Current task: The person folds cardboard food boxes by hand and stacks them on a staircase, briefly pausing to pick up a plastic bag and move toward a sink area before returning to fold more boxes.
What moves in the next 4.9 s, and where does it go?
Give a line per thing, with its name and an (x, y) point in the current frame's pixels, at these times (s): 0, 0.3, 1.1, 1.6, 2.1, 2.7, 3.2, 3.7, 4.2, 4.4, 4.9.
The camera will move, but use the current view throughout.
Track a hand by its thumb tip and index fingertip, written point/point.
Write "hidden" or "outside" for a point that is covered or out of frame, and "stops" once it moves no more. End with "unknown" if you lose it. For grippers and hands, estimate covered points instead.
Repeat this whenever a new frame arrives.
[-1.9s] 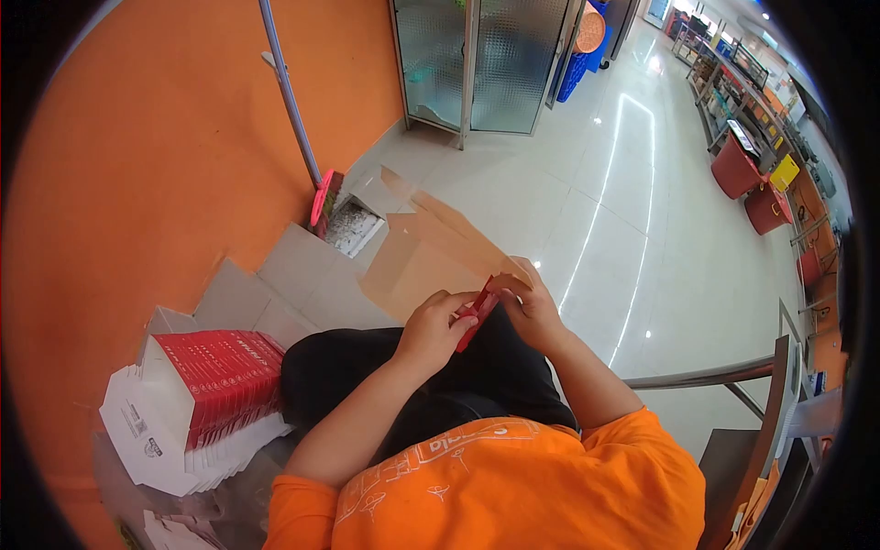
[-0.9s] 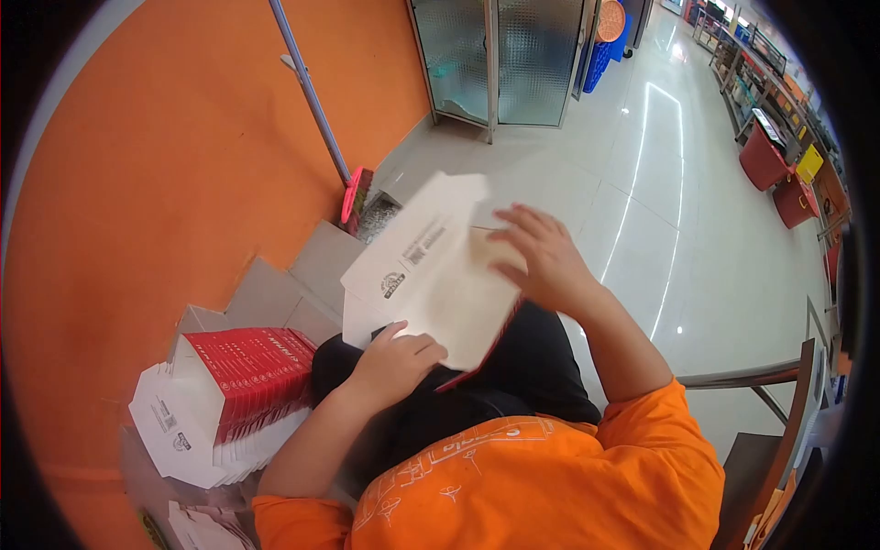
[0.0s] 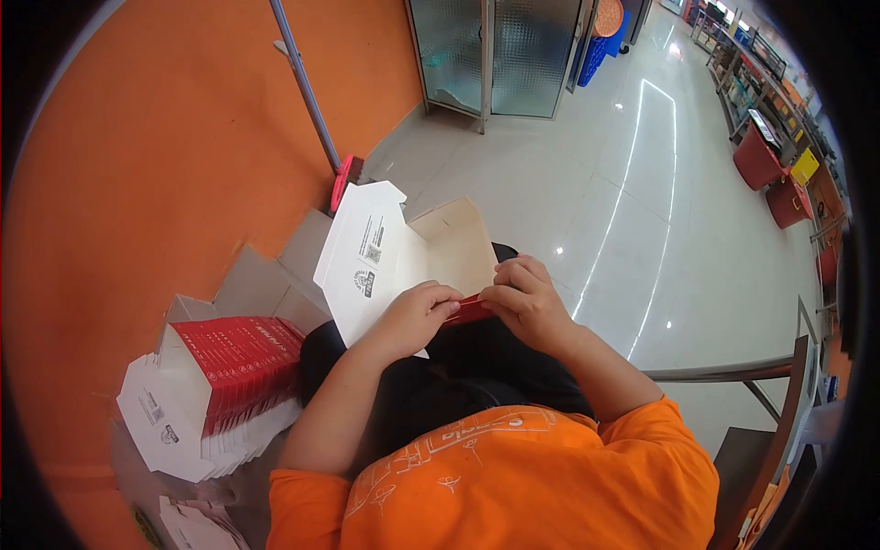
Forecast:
red and white cardboard food box: (415, 264) (414, 261) (427, 233) (430, 229) (422, 214) (384, 200) (375, 198) (355, 398) (221, 372) (143, 387) (106, 394)
left hand: (454, 305)/(458, 301) (462, 307)/(466, 305) (390, 294)/(368, 261) (407, 268)/(388, 245) (411, 278)/(382, 252) (369, 273)/(346, 240) (357, 308)/(323, 267) (309, 411)/(306, 386) (199, 417)/(201, 406) (159, 435)/(148, 425) (197, 416)/(161, 414)
right hand: (491, 304)/(490, 296) (486, 318)/(480, 311) (481, 299)/(457, 285) (477, 300)/(446, 283) (470, 307)/(441, 302) (442, 299)/(409, 306) (418, 304)/(380, 315) (394, 355)/(376, 330) (262, 307)/(268, 271) (242, 433)/(188, 382) (104, 369)/(100, 363)

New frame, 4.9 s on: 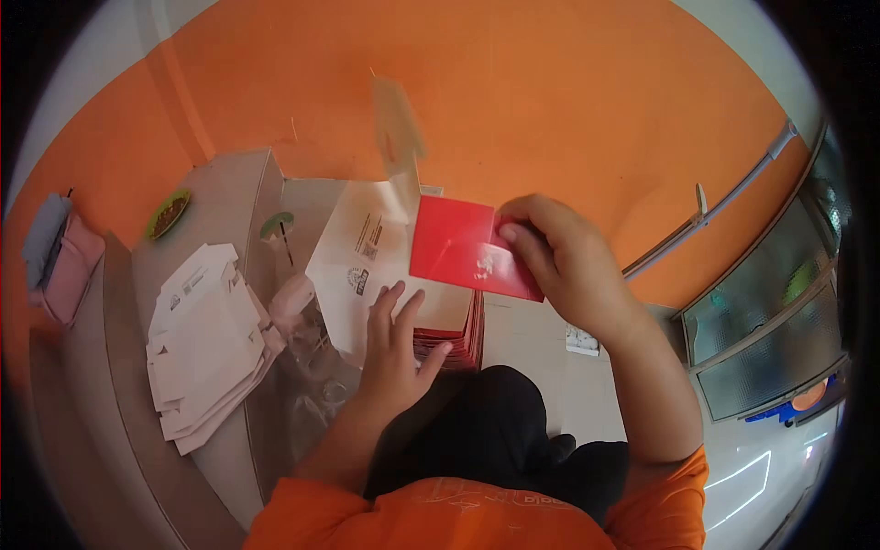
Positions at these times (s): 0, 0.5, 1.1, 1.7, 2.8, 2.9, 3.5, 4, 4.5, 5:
red and white cardboard food box: (461, 241) (408, 256) (407, 261) (411, 259) (417, 262) (419, 263) (418, 267) (419, 269) (423, 262) (427, 270)
left hand: (448, 346)/(423, 297) (459, 361)/(454, 334) (448, 364)/(447, 346) (442, 363)/(452, 341) (400, 356)/(404, 334) (399, 354)/(402, 334) (425, 371)/(414, 335) (437, 373)/(434, 331) (445, 352)/(445, 318) (475, 243)/(458, 211)
right hand: (508, 240)/(509, 229) (449, 304)/(438, 284) (440, 325)/(426, 304) (468, 331)/(469, 317) (406, 331)/(398, 325) (407, 334)/(403, 331) (451, 333)/(426, 308) (457, 350)/(443, 317) (480, 361)/(472, 340) (472, 364)/(462, 336)

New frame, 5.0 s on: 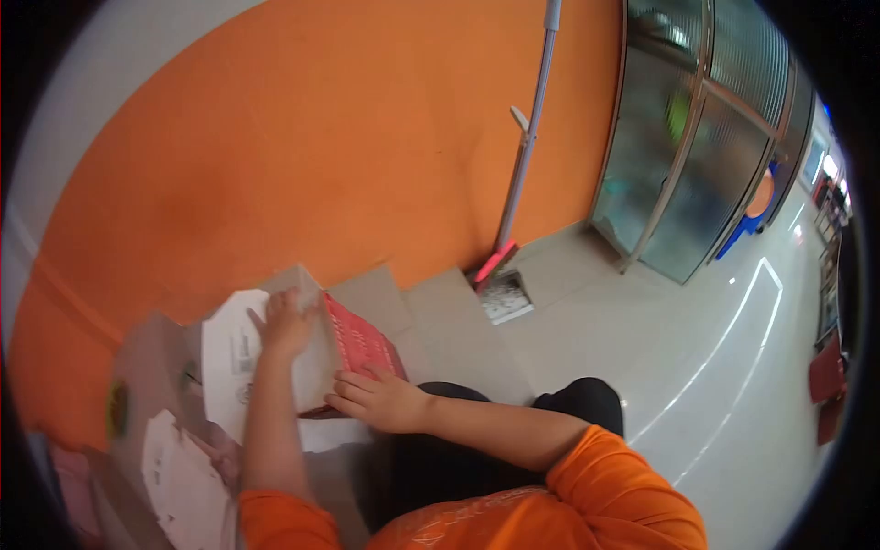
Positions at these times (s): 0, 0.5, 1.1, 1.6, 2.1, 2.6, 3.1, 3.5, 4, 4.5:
red and white cardboard food box: (296, 351) (297, 314) (270, 356) (270, 360) (264, 367) stops
red and white cardboard food box: (186, 484) (186, 484) (186, 484) (186, 484) (180, 500) (182, 497) hidden (343, 386) (507, 394) (500, 386)
left hand: (313, 307)/(289, 287) (315, 320)/(292, 289) (322, 409)/(313, 385) (335, 424)/(325, 402) (219, 497)/(193, 478) (201, 477)/(191, 465) unknown
right hand: (357, 412)/(331, 395) (373, 419)/(348, 398) (522, 378)/(523, 364) (524, 384)/(525, 373) (525, 385)/(526, 372) (531, 387)/(532, 375) (501, 396)/(497, 376) (529, 465)/(520, 459) (592, 443)/(595, 438) (607, 444)/(610, 442)

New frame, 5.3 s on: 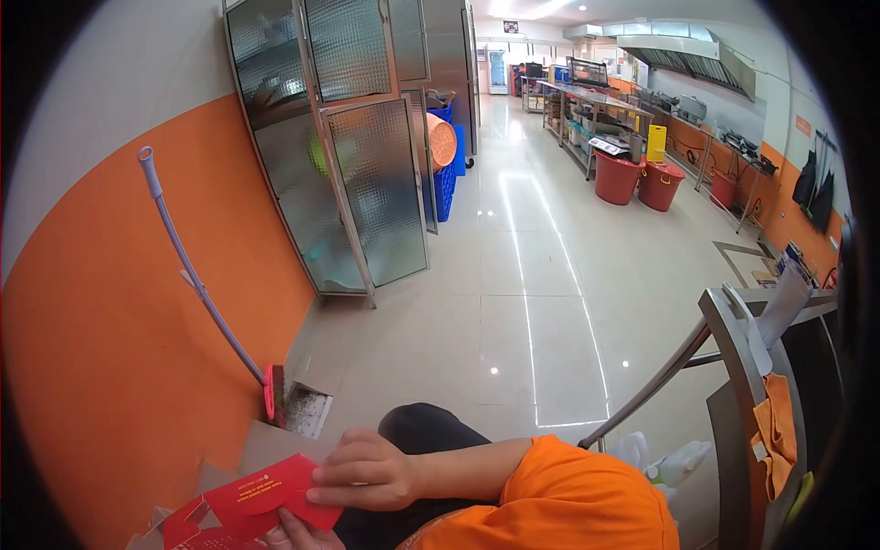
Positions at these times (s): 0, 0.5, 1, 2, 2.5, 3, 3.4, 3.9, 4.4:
red and white cardboard food box: (247, 506) (251, 512) (241, 487) (400, 388) (385, 403) (378, 401) (369, 409) (365, 411) (380, 392)
left hand: (278, 506)/(269, 483) (287, 513)/(280, 482) (285, 518)/(272, 484) (399, 455)/(399, 443) (404, 455)/(404, 450) (404, 457)/(409, 450) (408, 460)/(408, 452) (403, 456)/(404, 453) (312, 491)/(299, 459)
right hand: (338, 494)/(316, 491) (331, 496)/(308, 488) (321, 512)/(294, 491) (437, 418)/(435, 390) (427, 436)/(425, 428) (433, 433)/(427, 427) (433, 440)/(428, 439) (424, 445)/(410, 437) (443, 387)/(442, 379)

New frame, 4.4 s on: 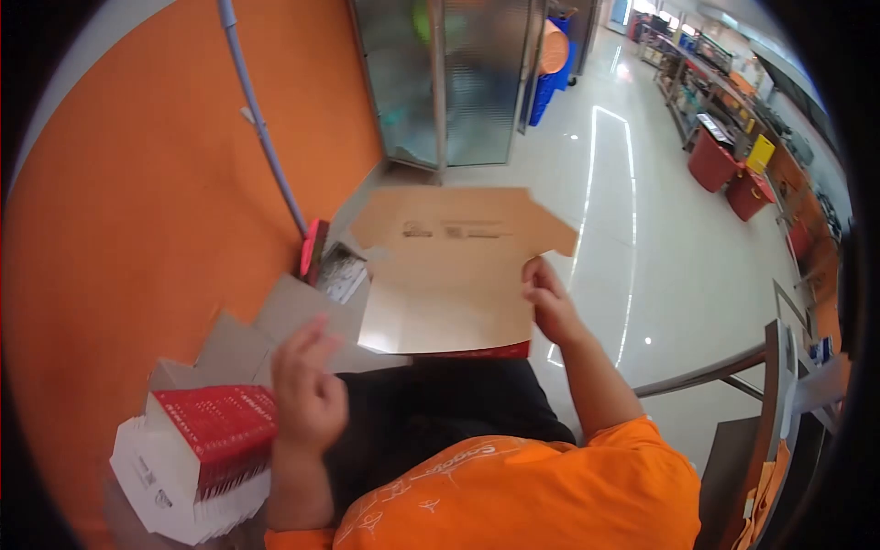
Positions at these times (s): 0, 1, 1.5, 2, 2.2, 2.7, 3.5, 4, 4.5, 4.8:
red and white cardboard food box: (454, 275) (379, 370) (385, 320) (398, 325) (397, 324) (398, 316) (377, 288) (310, 272) (214, 302) (180, 312)
left hand: (341, 377)/(339, 337) (384, 393)/(384, 373) (414, 361)/(414, 350) (438, 376)/(442, 364) (436, 379)/(440, 365) (416, 376)/(421, 339) (368, 331)/(352, 314) (317, 359)/(295, 336) (241, 379)/(208, 358) (213, 389)/(182, 370)
right hand: (523, 292)/(524, 282) (431, 357)/(434, 342) (446, 354)/(461, 335) (472, 373)/(463, 366) (465, 369)/(457, 359) (456, 383)/(434, 362) (439, 355)/(409, 346) (390, 348)/(361, 371) (313, 351)/(280, 382) (275, 358)/(243, 388)

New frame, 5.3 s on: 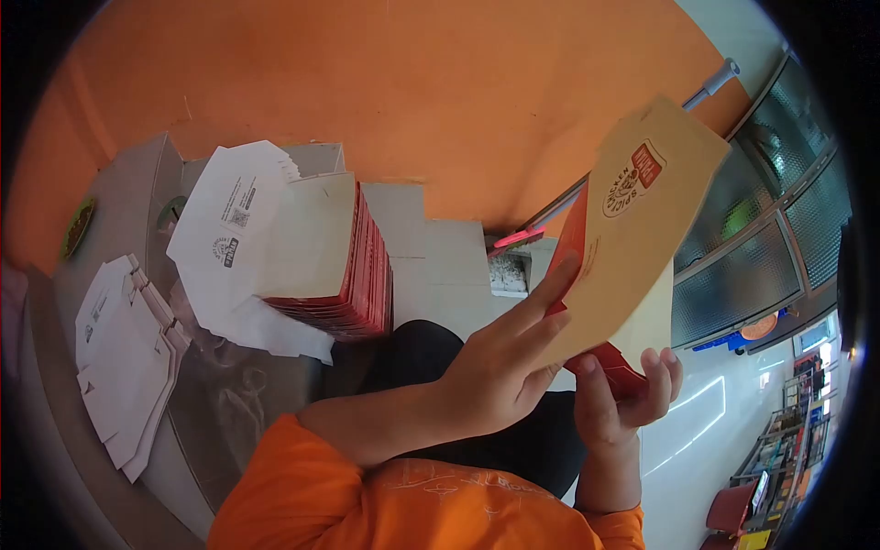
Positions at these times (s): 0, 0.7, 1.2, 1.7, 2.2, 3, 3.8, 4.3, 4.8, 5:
red and white cardboard food box: (622, 261) (417, 237) (479, 410) (453, 396) (271, 204) (244, 227) (258, 225) (287, 223) (287, 227) (282, 232)
left hand: (569, 343)/(593, 316) (348, 284)/(353, 251) (430, 417)/(432, 397) (406, 384)/(401, 336) (243, 341)/(243, 263) (317, 333)/(310, 308) (296, 324)/(293, 302) (305, 334)/(290, 307) (317, 338)/(299, 308) (322, 342)/(297, 315)
right hand: (584, 359)/(575, 363) (491, 406)/(552, 326) (565, 390)/(551, 360) (544, 390)/(548, 351) (380, 353)/(363, 330) (286, 274)/(278, 248) (301, 291)/(299, 276) (270, 303)/(258, 297) (309, 315)/(279, 290) (311, 314)/(277, 286)

